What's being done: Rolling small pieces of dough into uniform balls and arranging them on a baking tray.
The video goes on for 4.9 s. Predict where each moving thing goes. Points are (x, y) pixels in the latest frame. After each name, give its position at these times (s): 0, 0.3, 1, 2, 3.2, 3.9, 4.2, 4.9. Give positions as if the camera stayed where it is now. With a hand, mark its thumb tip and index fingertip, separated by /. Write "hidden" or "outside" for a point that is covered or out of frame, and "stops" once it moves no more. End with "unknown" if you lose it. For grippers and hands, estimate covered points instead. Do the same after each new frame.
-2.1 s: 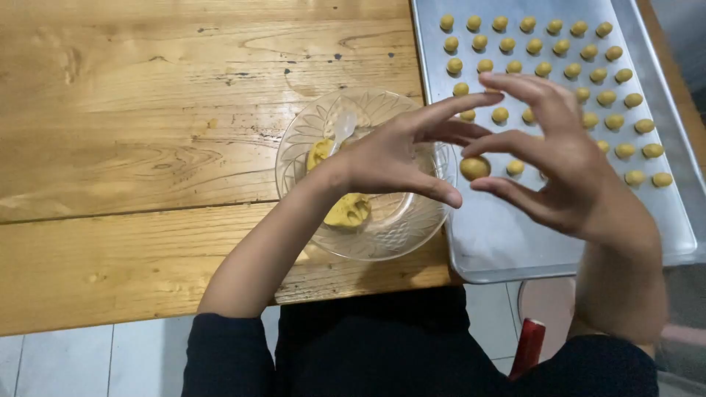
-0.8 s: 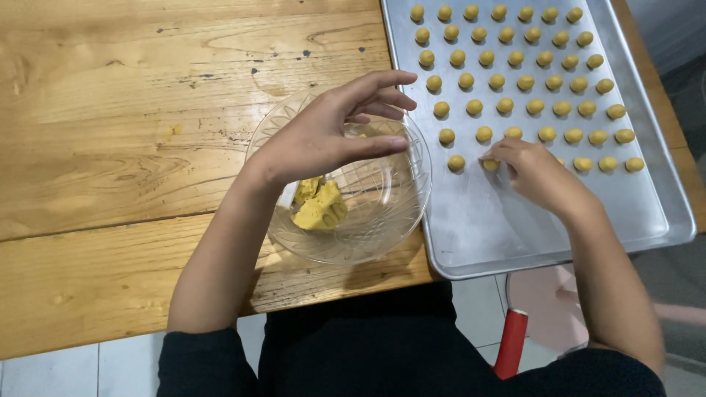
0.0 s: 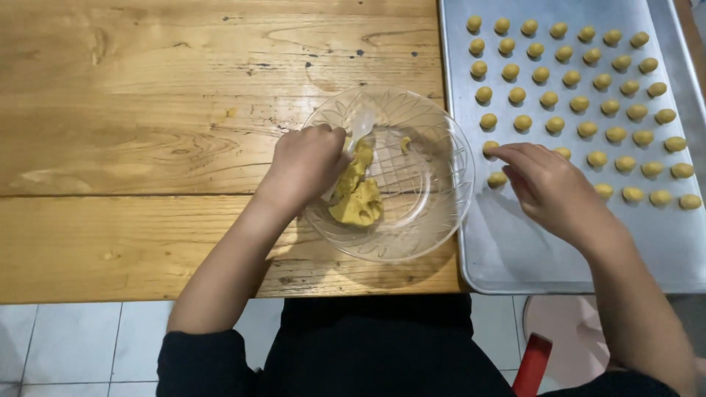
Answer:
translucent plastic spoon: (354, 141) (354, 135) (356, 123) (356, 112) (350, 113) (349, 113) (350, 115) (359, 103)
yellow dough ball: hidden hidden hidden hidden hidden (390, 164) (390, 164) (406, 124)
left hand: (342, 153)/(332, 156) (344, 166)/(339, 147) (362, 145)/(359, 110) (363, 124)/(362, 98) (361, 121)/(360, 97) (359, 120)/(358, 97) (361, 124)/(358, 103) (357, 118)/(362, 108)
right hand: (506, 175)/(488, 151) (385, 203)/(384, 180) (373, 196)/(379, 193) (421, 155)/(396, 148) (370, 190)/(367, 187) (398, 172)/(385, 153) (401, 162)/(395, 158) (412, 141)/(395, 117)

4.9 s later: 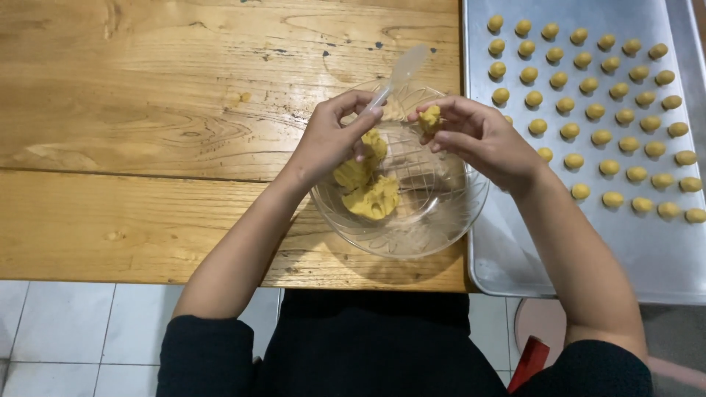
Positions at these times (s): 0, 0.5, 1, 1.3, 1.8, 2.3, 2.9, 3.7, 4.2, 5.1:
translucent plastic spoon: (386, 93) (393, 97) (391, 100) (393, 99) (395, 101) (393, 110) (403, 125) (406, 126) (405, 150) (407, 145)
yellow dough ball: (429, 118) (448, 114) (443, 115) (446, 109) (450, 114) (446, 113) (449, 104) (436, 106) (432, 136) (432, 135)
left hand: (380, 109)/(385, 99) (384, 118)/(388, 105) (385, 118)/(390, 108) (384, 119)/(389, 108) (383, 119)/(389, 114) (386, 123)/(393, 124) (393, 140)/(402, 134) (395, 141)/(405, 138) (393, 168)/(399, 159) (398, 166)/(402, 152)
right hand: (434, 136)/(418, 111) (440, 116)/(428, 106) (431, 139)/(429, 99) (436, 120)/(435, 98) (431, 125)/(433, 101) (433, 117)/(430, 103) (443, 107)/(443, 93) (428, 107)/(437, 75) (431, 141)/(426, 129) (428, 131)/(420, 128)

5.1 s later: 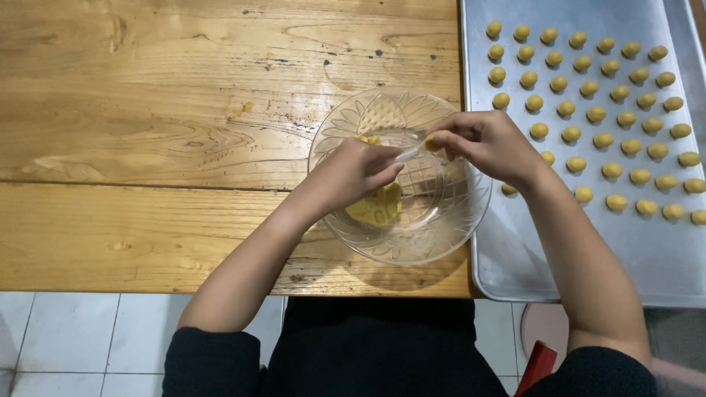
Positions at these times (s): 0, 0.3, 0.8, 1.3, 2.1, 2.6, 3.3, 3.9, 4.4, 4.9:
translucent plastic spoon: (409, 153) (410, 149) (415, 144) (403, 121) (412, 129) (405, 118) (425, 144) (381, 178) stops
yellow dough ball: (434, 142) (442, 134) (446, 123) (431, 93) (440, 102) (430, 86) (449, 115) (463, 117) hidden hidden
left hand: (401, 174)/(404, 160) (400, 166)/(405, 157) (404, 156)/(412, 150) (392, 135)/(403, 128) (399, 143)/(411, 133) (393, 133)/(403, 121) (419, 174)/(419, 151) (436, 100)/(414, 37) (423, 30)/(445, 28) (371, 31)/(469, 12)
right hand: (430, 138)/(422, 135) (453, 118)/(432, 123) (459, 99)/(453, 102) (453, 117)/(458, 92) (446, 123)/(451, 87) (401, 188)/(387, 196) (437, 125)/(455, 101) (459, 117)/(493, 37) (434, 121)/(469, 37) (349, 212)/(330, 108)

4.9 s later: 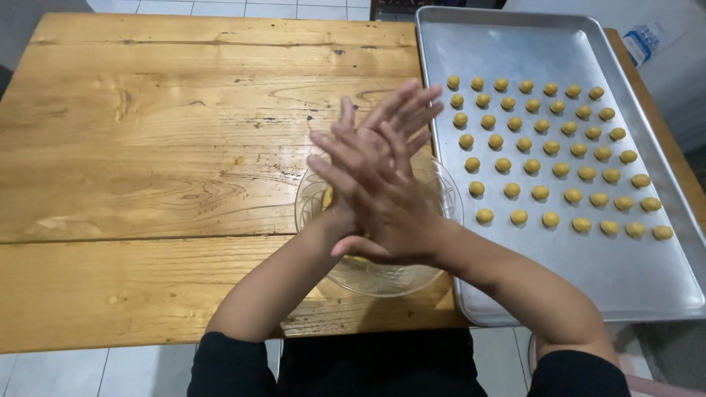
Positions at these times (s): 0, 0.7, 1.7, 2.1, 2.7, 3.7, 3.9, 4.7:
left hand: (343, 101)/(420, 83) (378, 117)/(442, 109) (384, 135)/(452, 129) (396, 136)/(459, 126) (420, 152)/(464, 131) (371, 167)/(408, 138) (414, 140)/(465, 137) (402, 166)/(471, 137)
right hand: (331, 252)/(311, 164) (385, 208)/(360, 121) (369, 288)/(323, 190) (364, 278)/(322, 187) (383, 221)/(358, 131) (382, 220)/(358, 134) (386, 212)/(366, 123) (383, 215)/(361, 126)

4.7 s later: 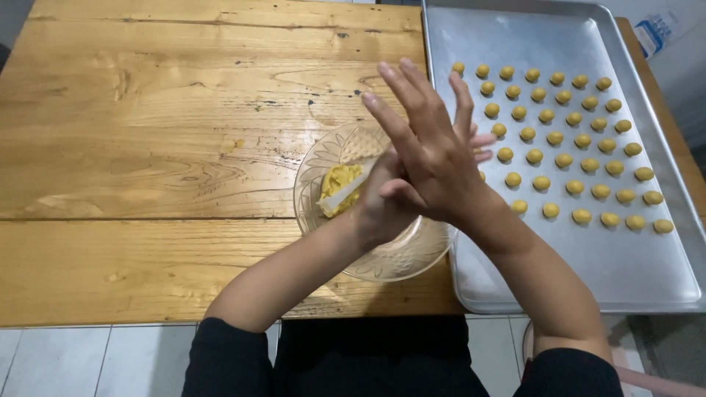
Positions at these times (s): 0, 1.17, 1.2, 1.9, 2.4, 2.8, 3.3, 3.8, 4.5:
yellow dough ball: hidden hidden hidden (458, 166) (457, 175) (449, 181) hidden hidden (590, 216)
left hand: (401, 146)/(472, 120) (455, 140)/(471, 117) (458, 145)/(473, 118) (452, 167)/(476, 126) (450, 176)/(480, 141) (451, 185)/(481, 141) (456, 198)/(481, 155) (457, 190)/(482, 147) (502, 243)/(528, 143)
right hand: (380, 195)/(361, 105) (425, 148)/(438, 130) (427, 149)/(440, 132) (438, 167)/(462, 138) (441, 177)/(466, 153) (439, 182)/(459, 173) (442, 186)/(445, 179) (436, 181)/(450, 174) (584, 241)/(593, 203)

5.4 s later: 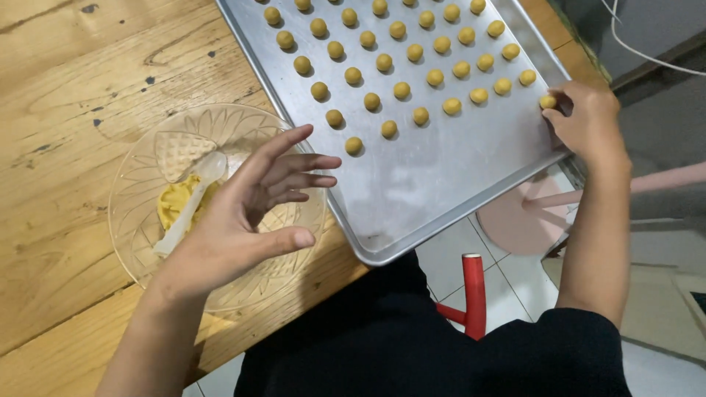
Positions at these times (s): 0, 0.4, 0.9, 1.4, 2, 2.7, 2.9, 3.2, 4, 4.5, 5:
translucent plastic spoon: (191, 205) (192, 205) (193, 205) (197, 206) (187, 187) (192, 186) (182, 185) (188, 184) (164, 170) (157, 176) (175, 180)
yellow dough ball: (548, 101) (543, 102) (509, 136) hidden hidden hidden hidden hidden hidden hidden hidden
small piece of yellow dough: hidden hidden hidden hidden (244, 235) (237, 229) (223, 226) (237, 257) (218, 204) (225, 194) (226, 176)
large lump of yellow dough: (232, 246) (232, 246) (232, 246) (232, 246) (232, 246) (235, 240) (231, 245) (226, 253) (220, 262) stops
left hand: (312, 240)/(310, 129) (226, 250)/(206, 119) (189, 227)/(166, 215) (189, 235)/(175, 224) (183, 219)/(172, 203) (185, 223)/(175, 202) (177, 220)/(169, 200) (181, 220)/(172, 199) (150, 208)/(159, 192) (143, 214)/(158, 195) (160, 217)/(173, 189)
right hand: (548, 110)/(549, 92) (544, 101)/(545, 93) (399, 155)/(381, 133) (230, 253)/(231, 228) (249, 252)/(237, 229) (251, 224)/(235, 218) (239, 231)/(231, 228) (245, 259)/(233, 254) (229, 217)/(185, 195) (224, 212)/(197, 192) (228, 195)/(188, 161)

